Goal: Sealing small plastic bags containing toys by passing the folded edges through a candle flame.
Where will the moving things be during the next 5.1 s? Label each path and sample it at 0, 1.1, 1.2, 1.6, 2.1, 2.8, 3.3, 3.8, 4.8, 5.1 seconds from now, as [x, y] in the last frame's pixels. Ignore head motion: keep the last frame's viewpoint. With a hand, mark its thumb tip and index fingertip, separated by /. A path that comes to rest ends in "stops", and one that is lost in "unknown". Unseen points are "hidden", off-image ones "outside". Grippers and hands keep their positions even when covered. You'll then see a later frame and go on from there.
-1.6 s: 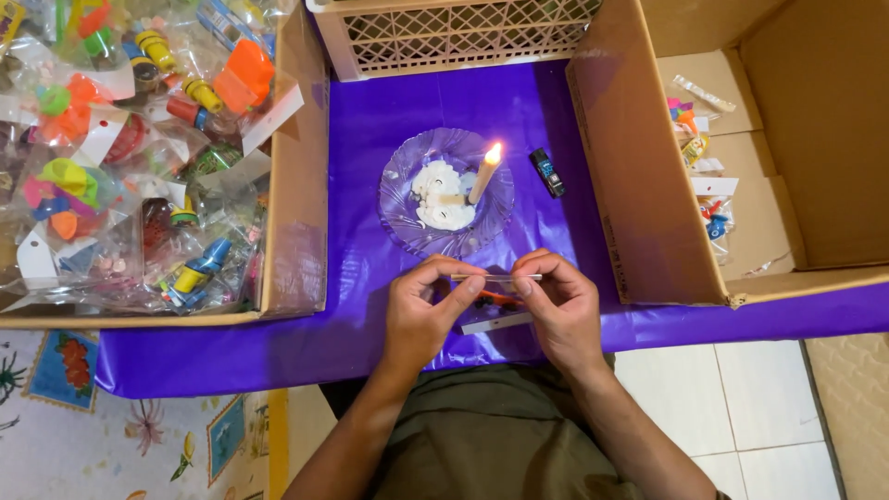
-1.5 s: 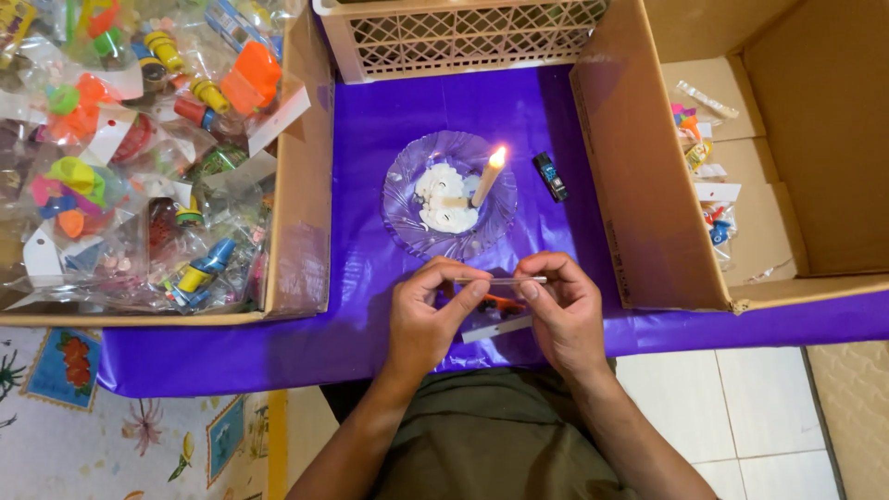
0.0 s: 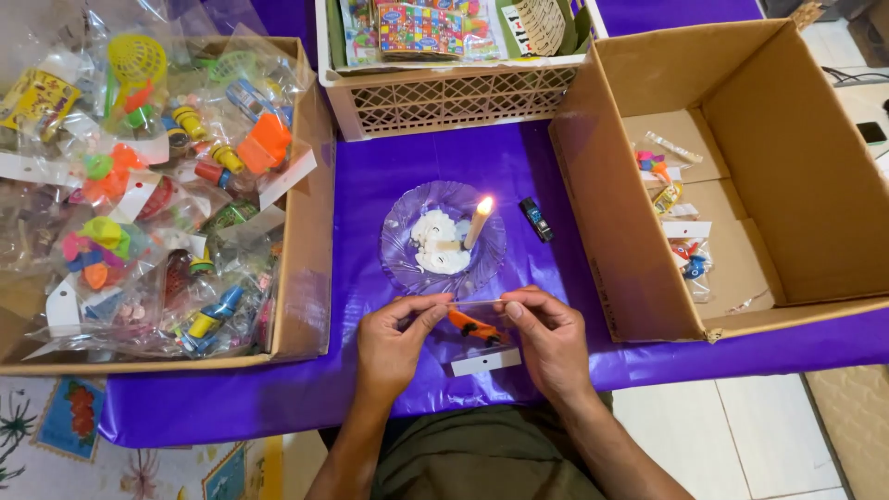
clear plastic bag with orange toy skateboard: [479, 333] [467, 324] [465, 322] [461, 322] [441, 302] [443, 274] [434, 268] [433, 261] [447, 262] [449, 261]
left hand: [446, 305]/[450, 296] [442, 300]/[441, 297] [441, 300]/[440, 296] [443, 302]/[440, 298] [417, 279]/[412, 271] [409, 241]/[409, 239] [404, 229]/[401, 226] [400, 220]/[400, 221] [415, 223]/[415, 225] [418, 222]/[418, 225]
right hand: [510, 306]/[506, 296] [501, 290]/[499, 284] [500, 289]/[498, 282] [498, 285]/[491, 280] [484, 270]/[483, 265] [477, 237]/[475, 241] [470, 227]/[475, 232] [469, 219]/[478, 230] [487, 220]/[485, 228] [488, 223]/[486, 229]

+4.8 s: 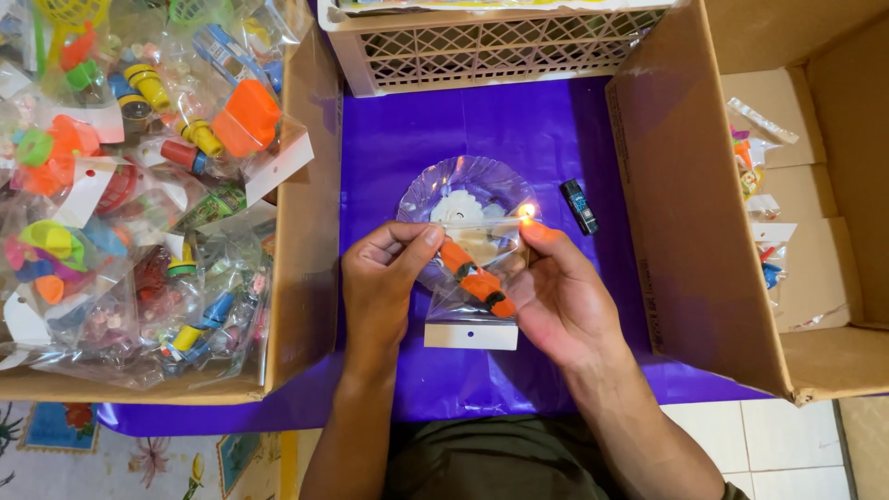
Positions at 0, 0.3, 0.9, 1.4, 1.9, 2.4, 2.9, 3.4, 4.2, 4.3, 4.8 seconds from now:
clear plastic bag with orange toy skateboard: [475, 279] [478, 279] [487, 276] [497, 275] [509, 276] [505, 315] [501, 329] [497, 320] [496, 272] stops
left hand: [439, 233]/[439, 232] [442, 232]/[442, 232] [454, 229]/[455, 225] [467, 225]/[467, 221] [482, 226]/[481, 226] [492, 288]/[483, 292] [486, 310]/[479, 315] [475, 300]/[469, 303] [474, 230]/[473, 235] [477, 227]/[475, 233] [468, 222]/[469, 228]
right hand: [527, 228]/[524, 238] [528, 232]/[526, 240] [542, 228]/[535, 237] [557, 227]/[549, 242] [570, 228]/[564, 244] [582, 302]/[561, 257] [546, 330]/[552, 279] [557, 306]/[552, 299] [548, 228]/[545, 243] [549, 227]/[548, 242] [548, 220]/[548, 236]

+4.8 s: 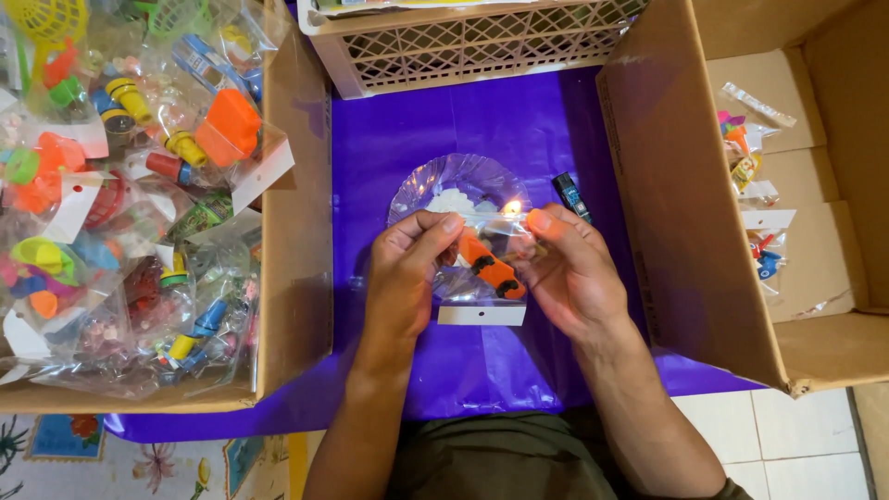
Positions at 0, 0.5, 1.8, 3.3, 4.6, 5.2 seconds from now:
clear plastic bag with orange toy skateboard: [488, 267] [492, 265] [519, 268] [539, 355] [527, 326] [508, 292]
left hand: [456, 222]/[458, 227] [463, 223]/[466, 226] [497, 222]/[498, 230] [539, 337]/[533, 340] [506, 296]/[507, 289] [494, 251]/[500, 250]
right hand: [536, 217]/[537, 233] [542, 220]/[543, 238] [577, 229]/[578, 247] [553, 344]/[555, 328] [553, 315]/[553, 305] [535, 261]/[537, 268]

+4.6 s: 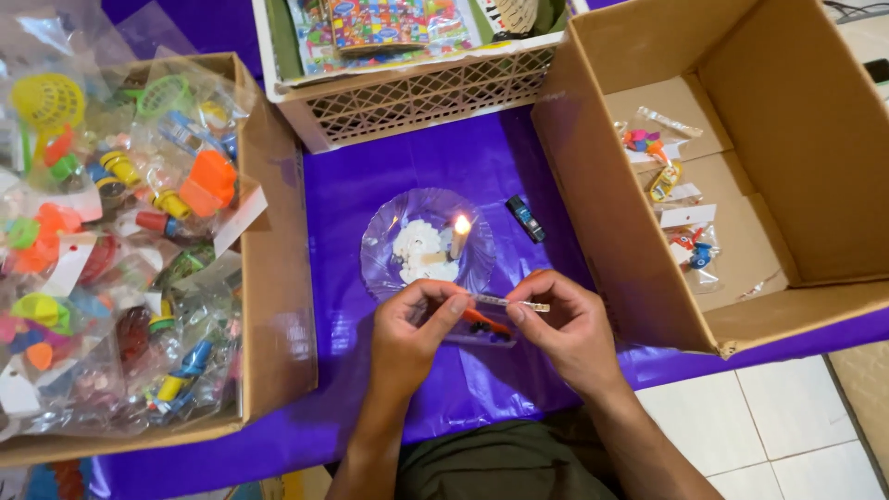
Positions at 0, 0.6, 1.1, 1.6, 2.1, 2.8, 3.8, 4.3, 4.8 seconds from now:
clear plastic bag with orange toy skateboard: [489, 321] [470, 294] [458, 282] [458, 276] [462, 277] [473, 281] [482, 295] [487, 317] [487, 322]
left hand: [466, 296]/[467, 290] [450, 257]/[457, 257] [447, 241]/[452, 249] [442, 231]/[448, 241] [447, 229]/[451, 241] [462, 230]/[465, 246] [479, 265]/[480, 273] [486, 298]/[484, 303] [492, 307]/[488, 313]
right hand: [509, 308]/[509, 300] [491, 265]/[494, 272] [486, 247]/[485, 260] [485, 241]/[484, 254] [487, 241]/[487, 252] [500, 243]/[499, 256] [528, 274]/[508, 265] [494, 294]/[489, 288] [499, 301]/[483, 280]

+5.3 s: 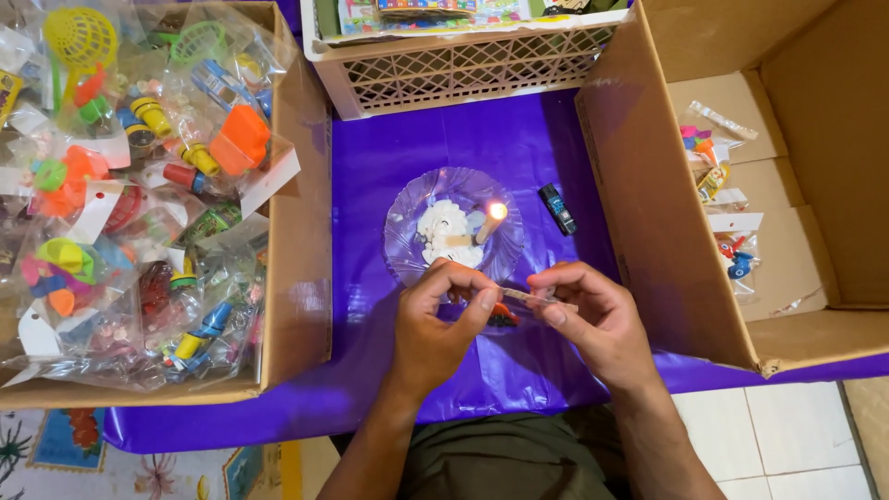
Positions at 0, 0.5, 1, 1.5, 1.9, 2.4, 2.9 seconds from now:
clear plastic bag with orange toy skateboard: [506, 310] [507, 311] [515, 332] [478, 336] [474, 340] [476, 318] [474, 291]
left hand: [497, 287]/[494, 293] [507, 306]/[503, 296] [552, 345]/[530, 318] [453, 302]/[463, 293] [461, 294]/[457, 274] [450, 288]/[446, 296] [436, 258]/[443, 263]
right hand: [545, 309]/[535, 283] [539, 302]/[539, 295] [570, 329]/[542, 298] [511, 301]/[511, 292] [506, 312]/[505, 304] [509, 289]/[511, 286] [508, 244]/[505, 245]

